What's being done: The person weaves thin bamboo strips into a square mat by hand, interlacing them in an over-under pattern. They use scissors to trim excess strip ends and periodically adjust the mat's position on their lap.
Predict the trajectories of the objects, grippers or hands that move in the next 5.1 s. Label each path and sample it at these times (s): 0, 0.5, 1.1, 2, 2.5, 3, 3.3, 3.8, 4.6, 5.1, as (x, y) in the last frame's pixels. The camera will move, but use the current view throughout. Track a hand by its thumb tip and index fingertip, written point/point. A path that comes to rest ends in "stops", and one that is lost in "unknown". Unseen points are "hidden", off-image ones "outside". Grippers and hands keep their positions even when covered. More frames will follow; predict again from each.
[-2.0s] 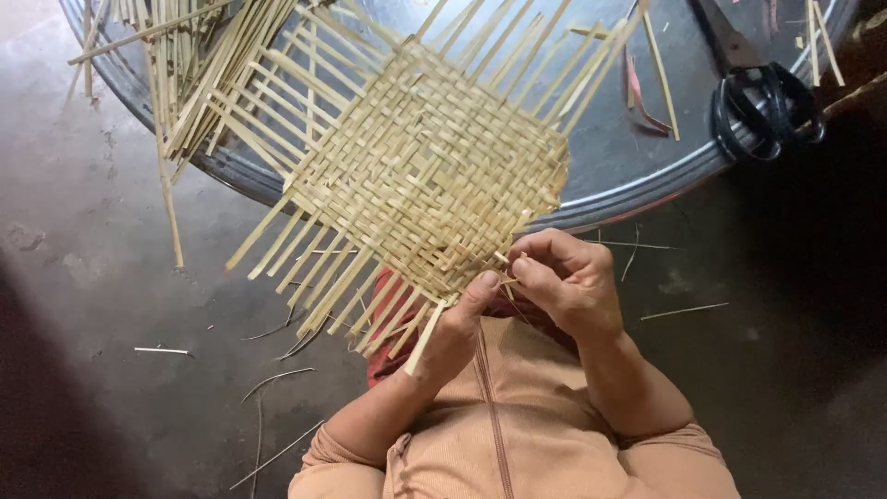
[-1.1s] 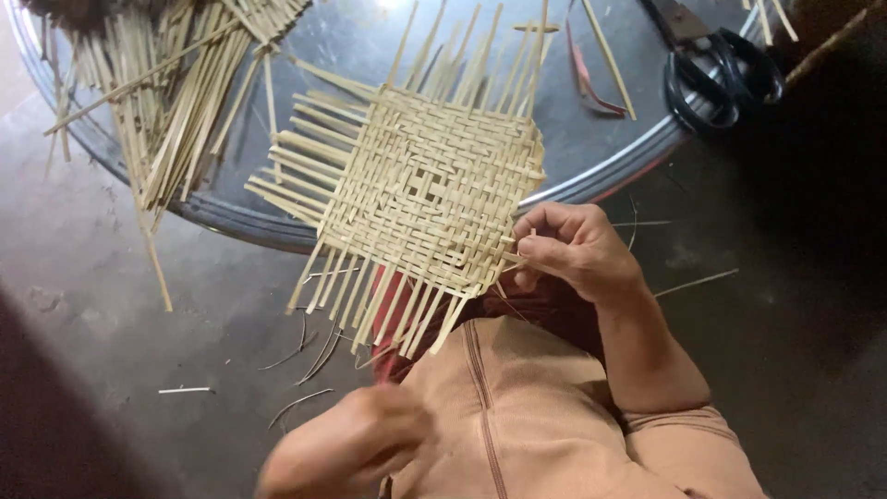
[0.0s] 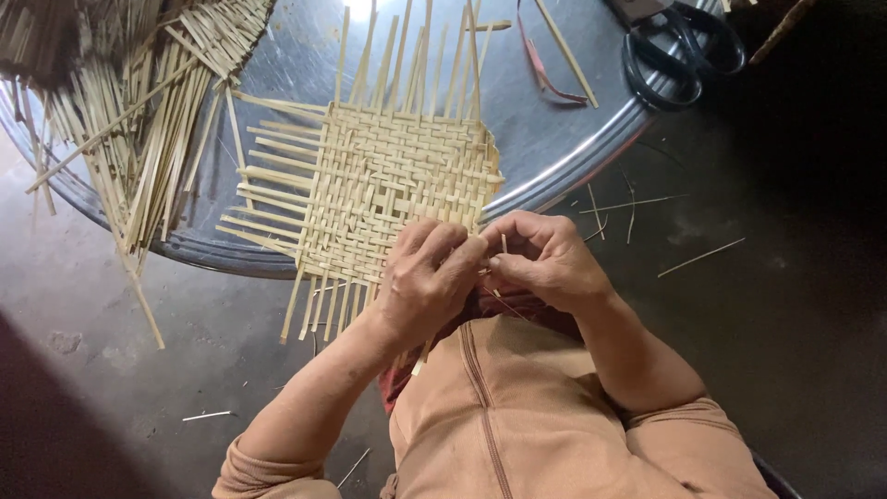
left hand: (483, 249)/(480, 249) (468, 243)/(471, 248) (470, 243)/(463, 247) (449, 243)/(454, 247) (448, 239)/(457, 238) (451, 242)/(458, 239) (444, 242)/(449, 236) (438, 279)/(453, 252) (475, 271)/(470, 279) (478, 275)/(476, 280)
right hand: (485, 269)/(475, 253) (481, 267)/(471, 251) (473, 266)/(466, 247) (472, 267)/(464, 245) (468, 266)/(463, 244) (471, 268)/(465, 245) (478, 275)/(467, 246) (478, 262)/(474, 244) (493, 251)/(491, 279) (491, 263)/(482, 264)

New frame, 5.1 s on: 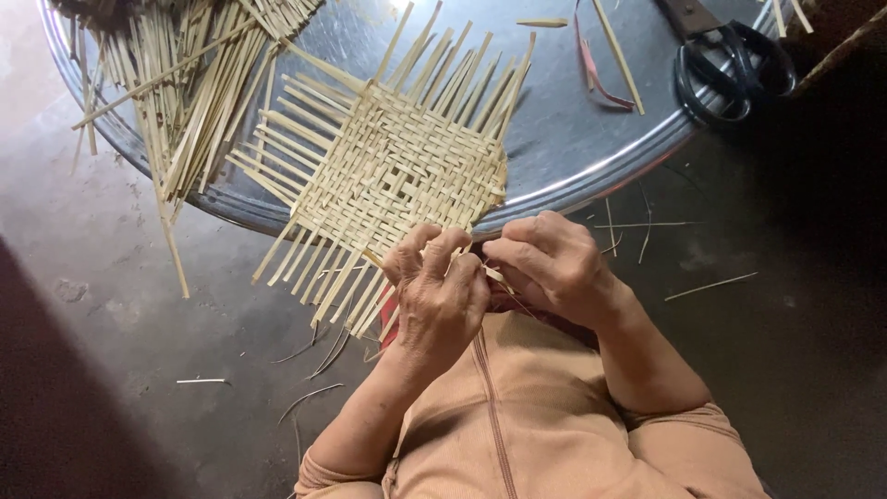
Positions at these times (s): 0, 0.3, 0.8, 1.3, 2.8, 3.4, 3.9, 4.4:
right hand: (492, 254)/(484, 254) (493, 251)/(498, 255) (485, 258)/(499, 255) (486, 261)/(486, 260) (495, 258)/(494, 251) (496, 267)/(497, 273) (486, 274)/(490, 280) (494, 262)/(495, 270)

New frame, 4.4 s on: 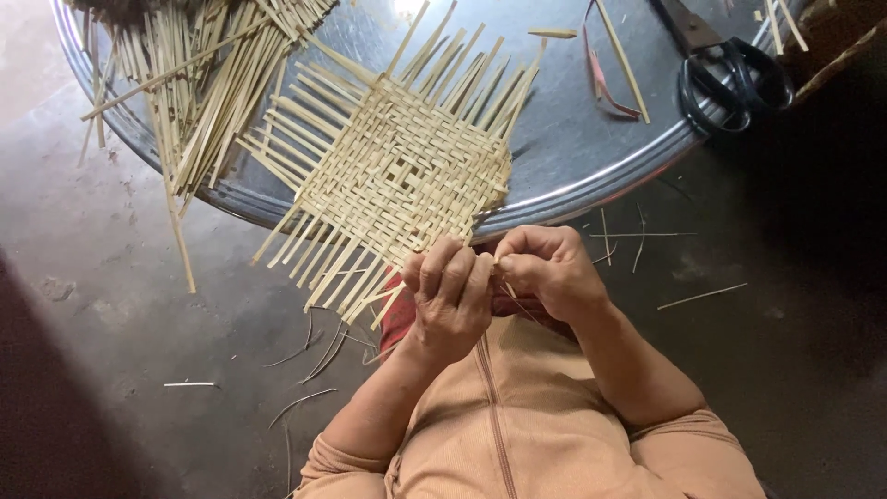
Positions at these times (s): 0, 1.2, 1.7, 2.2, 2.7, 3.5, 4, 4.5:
square woven bamboo mat: (403, 172) (401, 168) (401, 166) (391, 167) (386, 174) (354, 171) (388, 158) (415, 151)
left hand: (485, 266)/(491, 259) (478, 263)/(484, 254) (475, 259)/(476, 253) (452, 260)/(459, 269) (423, 255)/(435, 266) (377, 253)/(396, 266) (412, 264)/(396, 252) (432, 236)/(445, 236)
right hand: (500, 263)/(500, 271) (487, 255)/(487, 261) (481, 260)/(484, 269) (464, 269)/(461, 272) (462, 268)/(463, 275) (438, 275)/(435, 280) (481, 262)/(481, 269) (508, 265)/(508, 267)

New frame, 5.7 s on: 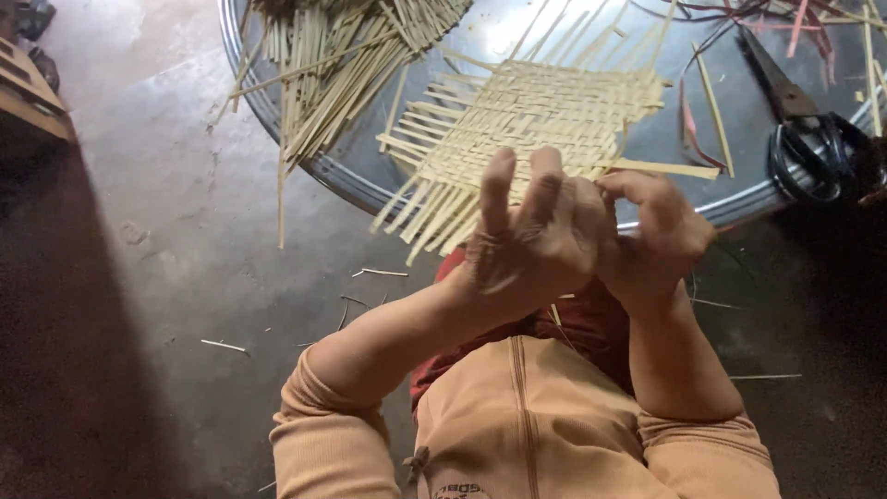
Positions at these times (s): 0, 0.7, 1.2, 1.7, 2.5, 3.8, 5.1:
square woven bamboo mat: (541, 136) (538, 143) (517, 148) (532, 155) (586, 76) (526, 86) (547, 103)
black-handled scissors: (801, 118) (801, 118) (801, 118) (801, 118) (808, 110) (718, 152) (683, 108)
left hand: (583, 199)/(574, 192) (582, 209)/(574, 211) (567, 197)/(568, 186) (595, 201)/(583, 223) (561, 99)/(548, 123) (552, 8)/(553, 19) (566, 65)/(580, 49)
right hand: (594, 181)/(604, 181) (601, 188)/(617, 199) (597, 187)/(607, 192) (615, 191)/(617, 194) (804, 158)/(836, 145) (680, 218)/(796, 164) (658, 175)/(757, 132)

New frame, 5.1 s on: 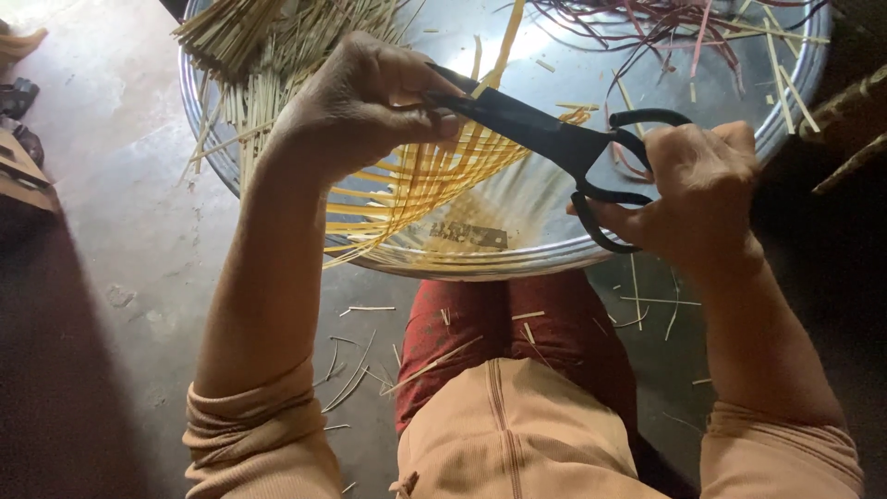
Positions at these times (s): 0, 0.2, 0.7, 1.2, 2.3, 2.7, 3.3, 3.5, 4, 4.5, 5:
square woven bamboo mat: (450, 159) (454, 158) (450, 151) (453, 159) (463, 188) (459, 188) (457, 184) (457, 183) (479, 221) (487, 210) (488, 200)
black-handled scissors: (579, 148) (578, 150) (688, 114) (671, 129) stops
left hand: (460, 127)/(471, 112) (459, 125)/(463, 114) (451, 124)/(468, 114) (433, 163)/(467, 122) (490, 278)/(498, 258) (487, 283)/(494, 265) (474, 296)/(492, 266) (495, 358)/(507, 349) (469, 313)/(482, 303) (473, 291)/(487, 286) (480, 282)/(490, 284)
right hand: (572, 207)/(652, 160) (574, 196)/(656, 170) (666, 174)/(733, 152) (663, 158)/(717, 143) (559, 260)/(541, 251) (527, 269)/(524, 264) (511, 247)/(521, 254) (517, 240)/(525, 251) (516, 329)/(516, 315) (492, 293)/(510, 297) (496, 286)/(513, 293)

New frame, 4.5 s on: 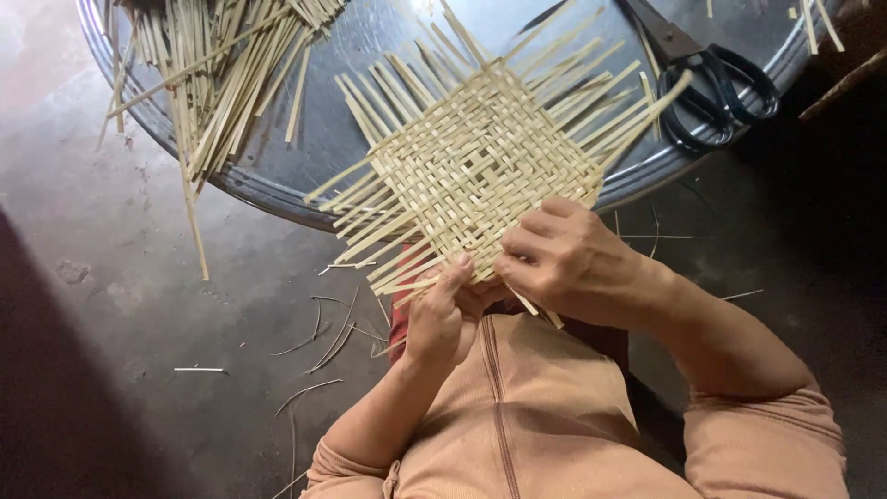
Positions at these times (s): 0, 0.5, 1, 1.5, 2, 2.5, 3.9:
square woven bamboo mat: (481, 168) (481, 156) (439, 152) (457, 147) (477, 171) (468, 172) (485, 216)
left hand: (467, 260)/(482, 254) (475, 251)/(486, 253) (467, 234)/(490, 230) (488, 274)/(488, 272) (484, 247)/(514, 244) (480, 313)/(502, 284) (585, 99)/(575, 138)
right hand: (494, 268)/(515, 272) (498, 260)/(518, 266) (535, 294)/(521, 294) (533, 238)/(533, 243) (528, 247)/(527, 239) (583, 230)/(582, 219) (655, 191)/(646, 171)

